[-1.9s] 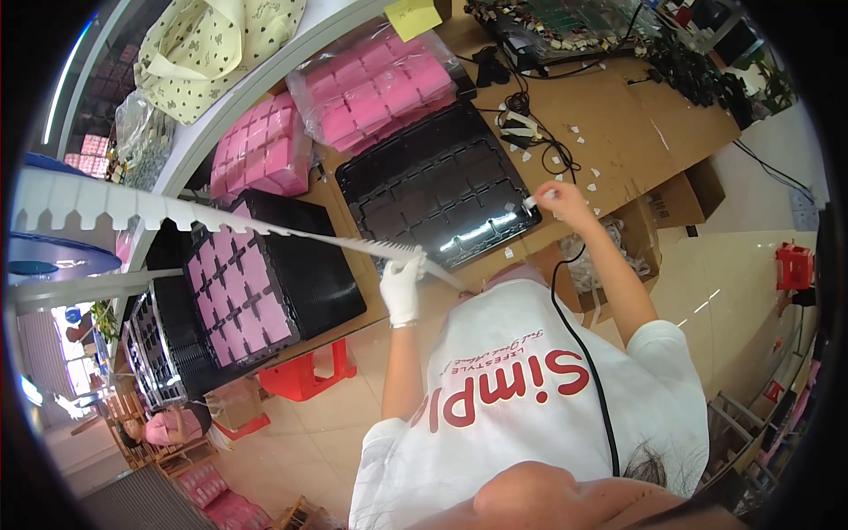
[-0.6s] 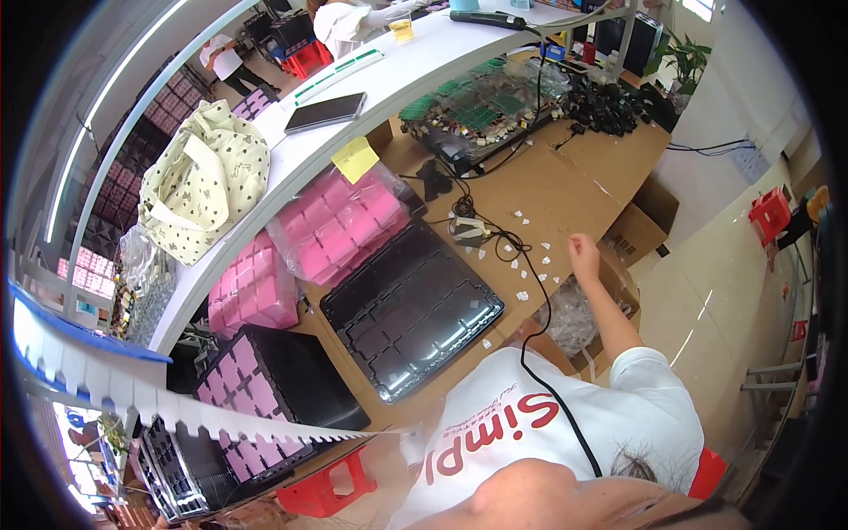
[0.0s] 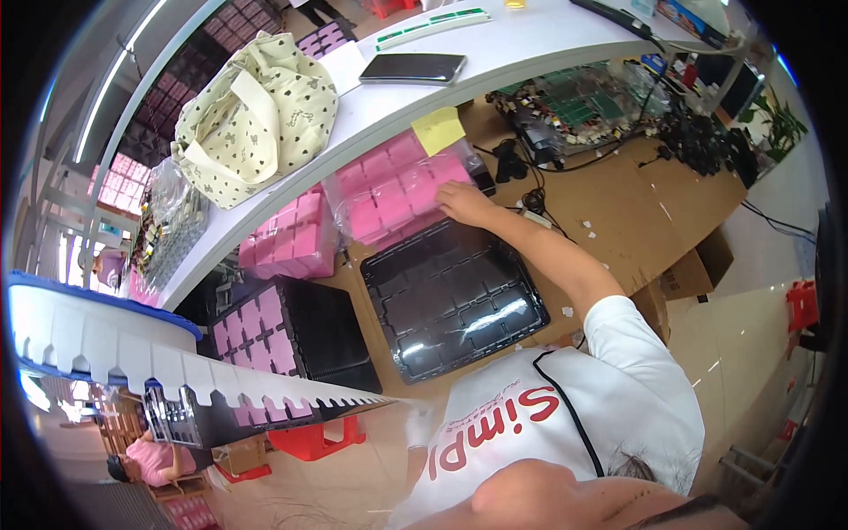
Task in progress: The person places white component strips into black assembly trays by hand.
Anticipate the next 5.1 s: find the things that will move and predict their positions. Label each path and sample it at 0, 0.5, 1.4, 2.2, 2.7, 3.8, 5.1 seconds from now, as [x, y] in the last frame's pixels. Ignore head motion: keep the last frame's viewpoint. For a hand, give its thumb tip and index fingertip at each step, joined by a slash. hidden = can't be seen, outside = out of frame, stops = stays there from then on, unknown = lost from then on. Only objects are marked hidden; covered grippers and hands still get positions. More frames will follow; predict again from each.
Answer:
white notched adhesive strip: [219, 379] [213, 421] [247, 373] stops
black plastic tray: [453, 298] [453, 298] [453, 298] [453, 298] [453, 298] [453, 298] [269, 355]
pink slotted foam sheet: [400, 189] [395, 188] [424, 235] [448, 291] [447, 289] [444, 286] [268, 351]
blue tape reel: [93, 325] [97, 393] [119, 328] stops
left hand: [429, 406]/[423, 410] [395, 390]/[393, 389] [376, 277]/[377, 282] [412, 353]/[400, 352] [411, 353]/[399, 351] [426, 361]/[424, 345] [222, 408]/[224, 408]
right hand: [443, 205]/[440, 198] [418, 177]/[421, 175] [490, 230]/[492, 226] [527, 303]/[531, 287] [526, 306]/[529, 289] [523, 320]/[515, 309] [548, 286]/[541, 270]

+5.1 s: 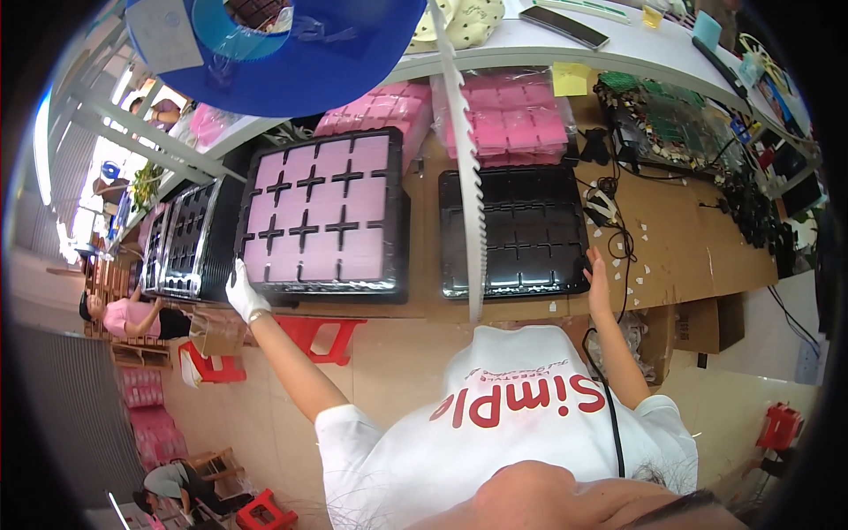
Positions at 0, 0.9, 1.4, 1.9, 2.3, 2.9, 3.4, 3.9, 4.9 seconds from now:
white notched adhesive strip: [466, 166] [466, 166] [457, 200] [434, 207] [405, 208] [337, 184] [350, 182] [423, 208] [437, 197]
blue tape reel: [265, 33] [265, 33] [265, 33] [265, 33] [265, 33] [245, 55] [248, 75] [260, 66] [260, 66]
left hand: [240, 257]/[240, 260] [369, 259]/[353, 227] [457, 260]/[457, 254] [472, 267]/[470, 269] [453, 260]/[455, 263] [451, 267]/[450, 268] [450, 266]/[451, 269] [451, 272]/[452, 277] [446, 280]/[443, 282]
right hand: [598, 261]/[593, 249] [574, 245]/[565, 234] [487, 296]/[482, 285] [484, 287]/[485, 286] [480, 272]/[482, 268] [457, 192]/[462, 188] [466, 201]/[467, 200] [465, 285]/[469, 284] [476, 274]/[475, 271]

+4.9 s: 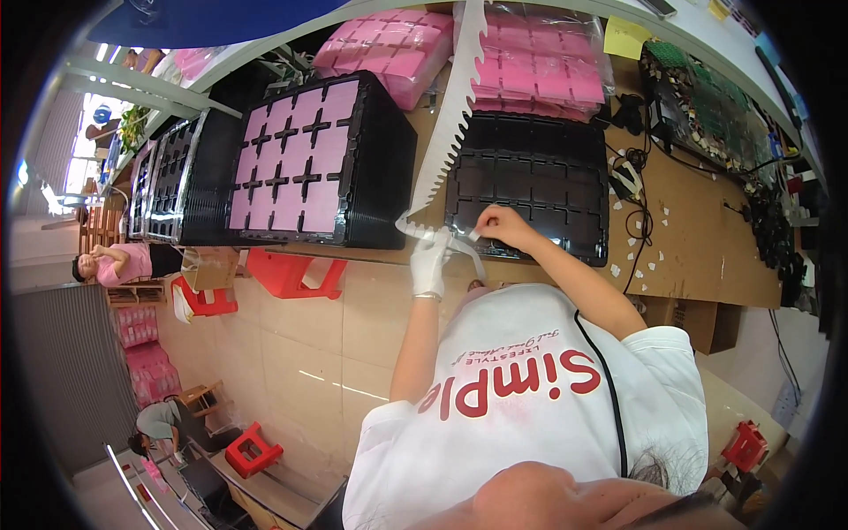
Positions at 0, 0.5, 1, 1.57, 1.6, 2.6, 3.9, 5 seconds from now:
white notched adhesive strip: [444, 139] [434, 141] [356, 88] [342, 125] [343, 125] [469, 103] [454, 80] [358, 94]
blue tape reel: [199, 16] [199, 16] [156, 5] [87, 145] [87, 145] [169, 2] outside outside
left hand: [445, 231]/[443, 232] [480, 216]/[482, 217] [483, 211]/[483, 218] [480, 212]/[479, 224] [481, 213]/[479, 224] [518, 228]/[514, 234] [479, 260]/[470, 259] [442, 180]/[439, 182]
right hand: [479, 228]/[478, 225] [495, 227]/[498, 225] [576, 147]/[579, 147] [575, 144]/[579, 144] [574, 146]/[577, 146] [543, 247]/[547, 244] [639, 322]/[640, 324] [549, 72]/[553, 71]

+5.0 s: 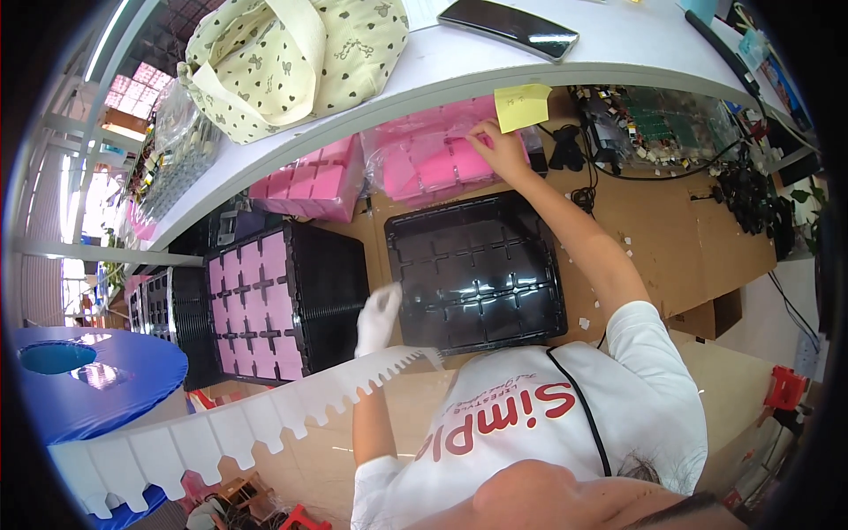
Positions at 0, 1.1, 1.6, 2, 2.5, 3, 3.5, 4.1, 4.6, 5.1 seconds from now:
white notched adhesive strip: [258, 417] [258, 417] [258, 417] [258, 417] [258, 417] [258, 417] [258, 417] [258, 417] [258, 417] [349, 265]
black plastic tray: [474, 274] [474, 274] [474, 274] [474, 274] [474, 274] [476, 271] [339, 291] [256, 327] stops
pink slotted foam sheet: [435, 150] [468, 257] [474, 269] [474, 273] [472, 271] [475, 273] [337, 290] [252, 328] stops
left hand: [391, 294]/[393, 290] [418, 305]/[406, 310] [425, 324]/[407, 321] [414, 256]/[403, 242] [424, 308]/[422, 287] [416, 331]/[403, 324] [265, 350]/[257, 348] [322, 341]/[285, 322] [395, 351]/[360, 320] [402, 311]/[414, 310]
right hand: [468, 144]/[473, 141] [535, 282]/[546, 282] [543, 293]/[552, 293] [526, 229]/[528, 213] [537, 292]/[531, 272] [562, 293]/[572, 273] [577, 283]/[580, 263] [564, 273]/[566, 256] [518, 281]/[513, 272] [447, 338]/[447, 335]

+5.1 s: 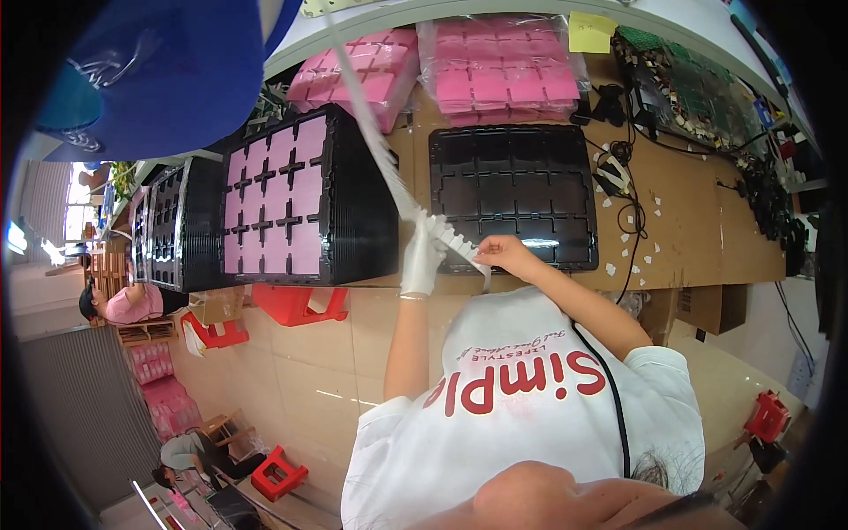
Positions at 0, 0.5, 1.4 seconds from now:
white notched adhesive strip: [387, 166] [340, 140] [288, 224]
blue tape reel: [139, 79] [109, 141] [85, 240]
right hand: [475, 258]/[475, 255] [464, 214]/[467, 210] [454, 159]/[457, 155]

